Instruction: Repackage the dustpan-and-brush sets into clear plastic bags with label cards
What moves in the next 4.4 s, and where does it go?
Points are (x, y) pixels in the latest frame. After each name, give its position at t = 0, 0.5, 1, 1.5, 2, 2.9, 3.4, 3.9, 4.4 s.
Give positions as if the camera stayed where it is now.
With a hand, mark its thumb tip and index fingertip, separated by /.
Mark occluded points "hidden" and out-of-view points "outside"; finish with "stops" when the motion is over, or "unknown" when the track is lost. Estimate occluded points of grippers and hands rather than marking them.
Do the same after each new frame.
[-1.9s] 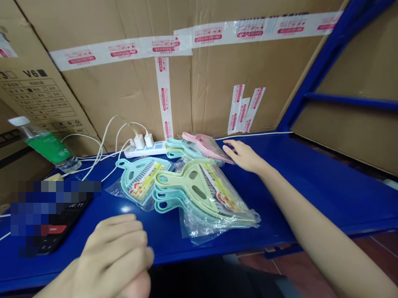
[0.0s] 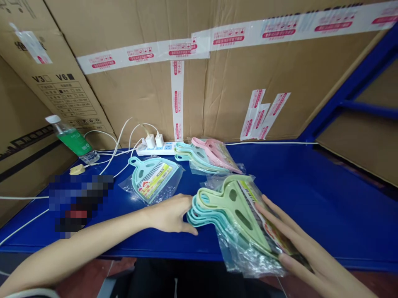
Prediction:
large stack of bagged blue and green dustpan sets: (243, 222) (296, 214) (293, 209) (293, 209) (293, 209) (293, 209) (325, 206) (308, 203) (308, 203)
pink-topped stack of bagged dustpan sets: (208, 156) (208, 156) (208, 156) (208, 156) (208, 156) (232, 155) (254, 153) (261, 152) (256, 155)
light green dustpan: (244, 211) (296, 201) (286, 191) (286, 191) (286, 191) (286, 191) (334, 181) (334, 183) hidden
green hand brush with gray bristles: (243, 209) (294, 198) (285, 189) (285, 189) (285, 189) (285, 189) hidden hidden hidden
clear plastic bag: (255, 217) (307, 205) (299, 197) (299, 197) (299, 197) (299, 197) hidden hidden hidden
yellow label card: (260, 211) (318, 207) hidden hidden hidden hidden hidden hidden hidden
left hand: (198, 237)/(215, 213) (246, 227)/(255, 201) (199, 186)/(206, 182) (175, 181)/(179, 181) (170, 164)/(173, 150) (199, 162)/(201, 150) (223, 155)/(220, 150) (219, 154)/(220, 145) (130, 171)/(141, 166)
right hand: (271, 247)/(255, 204) (334, 228)/(306, 197) unknown

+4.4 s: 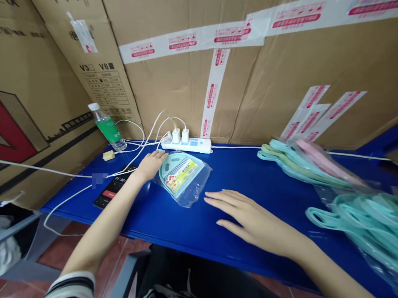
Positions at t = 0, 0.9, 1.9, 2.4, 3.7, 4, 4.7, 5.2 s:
light blue dustpan: (178, 173) (187, 175) (185, 169) (177, 181) (206, 164) (220, 159) (214, 165) (216, 174)
light blue hand brush: (176, 171) (187, 175) (184, 170) (176, 181) (204, 163) (217, 158) (211, 165) (212, 175)
clear plastic bag: (185, 180) (192, 181) (192, 174) (181, 192) (211, 172) (182, 157) (148, 148) (146, 154)
yellow label card: (182, 176) (197, 183) (241, 168) (222, 168) hidden (186, 160) stops
left hand: (158, 161)/(167, 158) (165, 168)/(171, 168) (159, 166)/(166, 165) (154, 170)/(162, 171) (192, 187)/(206, 184) (167, 168)/(178, 168) (147, 159)/(141, 154) (186, 179)/(191, 169)
right hand: (219, 219)/(200, 202) (204, 178)/(210, 181) (237, 166)/(226, 150) (221, 166)/(211, 159) (218, 167)/(216, 164) (232, 159)/(229, 156) (226, 164)/(220, 160) (232, 163)/(228, 154)

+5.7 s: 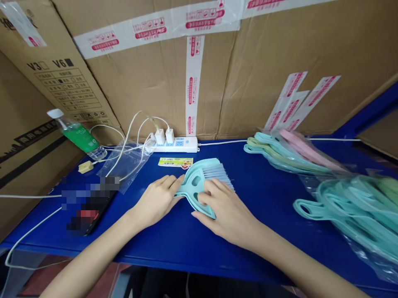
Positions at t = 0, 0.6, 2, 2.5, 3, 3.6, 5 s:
light blue dustpan: (206, 184) (219, 148) (213, 148) stops
light blue hand brush: (204, 181) (226, 197) (227, 202) stops
yellow label card: (175, 163) (175, 163) (173, 161) (177, 161) (153, 165) stops
light green dustpan: hidden outside outside (391, 204) (340, 195) (175, 194) (183, 205)
green hand brush with gray bristles: hidden hidden outside outside (341, 194) (170, 195) (176, 207)
clear plastic bag: hidden hidden outside outside (358, 193) (173, 201) (184, 213)
yellow label card: hidden hidden hidden hidden (354, 181) (187, 183) (195, 205)
left hand: (183, 194)/(186, 180) (196, 145)/(199, 143) (167, 163)/(167, 163) (178, 163)/(178, 164) (207, 215)/(215, 198) (152, 217)/(165, 195) (151, 220)/(166, 200)
right hand: (193, 210)/(203, 211) (212, 208)/(216, 215) (261, 207)/(255, 203) unknown

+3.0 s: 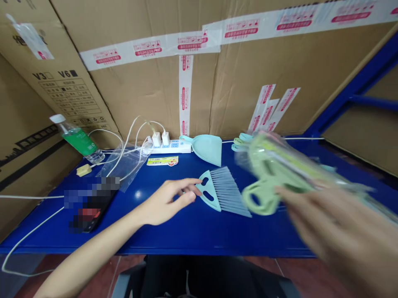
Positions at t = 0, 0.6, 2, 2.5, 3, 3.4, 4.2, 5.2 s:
light green dustpan: (292, 172) (174, 185) (181, 193) (173, 196) (140, 198) (151, 198) (195, 180) (203, 168)
green hand brush with gray bristles: (290, 170) (170, 183) (175, 192) (169, 196) (137, 198) (147, 198) (189, 175) (198, 165)
clear plastic bag: (298, 167) (171, 188) (180, 195) (171, 202) (143, 205) (152, 204) (191, 182) (126, 161)
yellow label card: (298, 161) (185, 176) (192, 194) (200, 183) (180, 160) (172, 162) (170, 159) (170, 159)
left hand: (200, 195)/(208, 186) (155, 204)/(165, 188) (154, 207)/(165, 193) (143, 212)/(157, 197) (108, 221)/(117, 207) (120, 213)/(131, 201) (177, 204)/(193, 195) (113, 181)/(113, 177)
right hand: (288, 203)/(266, 194) (200, 194)/(193, 185) (201, 185)/(193, 189) (201, 182)/(190, 164) (183, 158)/(179, 159) (176, 160)/(172, 163) (201, 172)/(200, 171) (213, 159)/(213, 158)

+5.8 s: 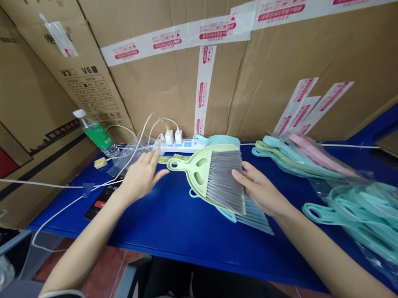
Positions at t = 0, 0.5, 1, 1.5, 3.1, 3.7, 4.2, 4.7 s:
light green dustpan: (215, 176) (215, 172) (234, 149) (229, 148) (219, 147) stops
green hand brush with gray bristles: (211, 174) (215, 171) (259, 180) (242, 189) (250, 216) stops
light blue dustpan and brush set: hidden hidden hidden outside hidden (218, 179) (215, 181) (185, 190)
clear plastic bag: hidden hidden hidden hidden hidden (220, 191) (217, 192) (188, 204)
yellow label card: hidden hidden hidden hidden hidden (228, 168) (225, 174) (196, 187)
left hand: (168, 171)/(161, 152) (193, 182)/(194, 168) (207, 150)/(211, 142) (204, 140)/(209, 138) (204, 202)/(221, 201) (197, 191)/(199, 183) (196, 189)/(195, 186) (165, 200)/(167, 197)
right hand: (229, 168)/(223, 166) (208, 197)/(212, 196) (241, 190)/(246, 198) (217, 202)/(224, 202) unknown

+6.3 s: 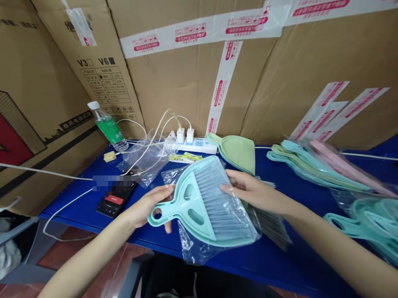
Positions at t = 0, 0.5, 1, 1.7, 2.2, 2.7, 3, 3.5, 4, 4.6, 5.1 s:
light blue dustpan and brush set: (208, 205) (250, 186) (254, 166) (244, 173) (240, 176) (240, 179) (240, 179) (240, 178) (240, 177) (238, 180) (232, 178)
clear plastic bag: (208, 217) (209, 205) (174, 166) (151, 156) (155, 157) (156, 155) (156, 153) (153, 156) (147, 156) stops
left hand: (178, 187)/(185, 199) (181, 177)/(187, 184) (153, 174)/(158, 166) (147, 166)/(149, 156) (153, 163)/(155, 155) (152, 158)/(159, 153) (162, 165)/(163, 156) (176, 170)/(176, 150) (160, 157)/(160, 156) (195, 180)/(197, 165) (213, 191)/(219, 173)
right hand: (217, 185)/(211, 186) (263, 169)/(248, 171) (270, 157)/(264, 160) (264, 164)/(257, 162) (258, 166)/(246, 162) (260, 167)/(248, 166) (259, 167)/(247, 166) (260, 167)/(248, 166) (260, 166)/(248, 165) (258, 167)/(244, 166) (228, 201)/(231, 204)

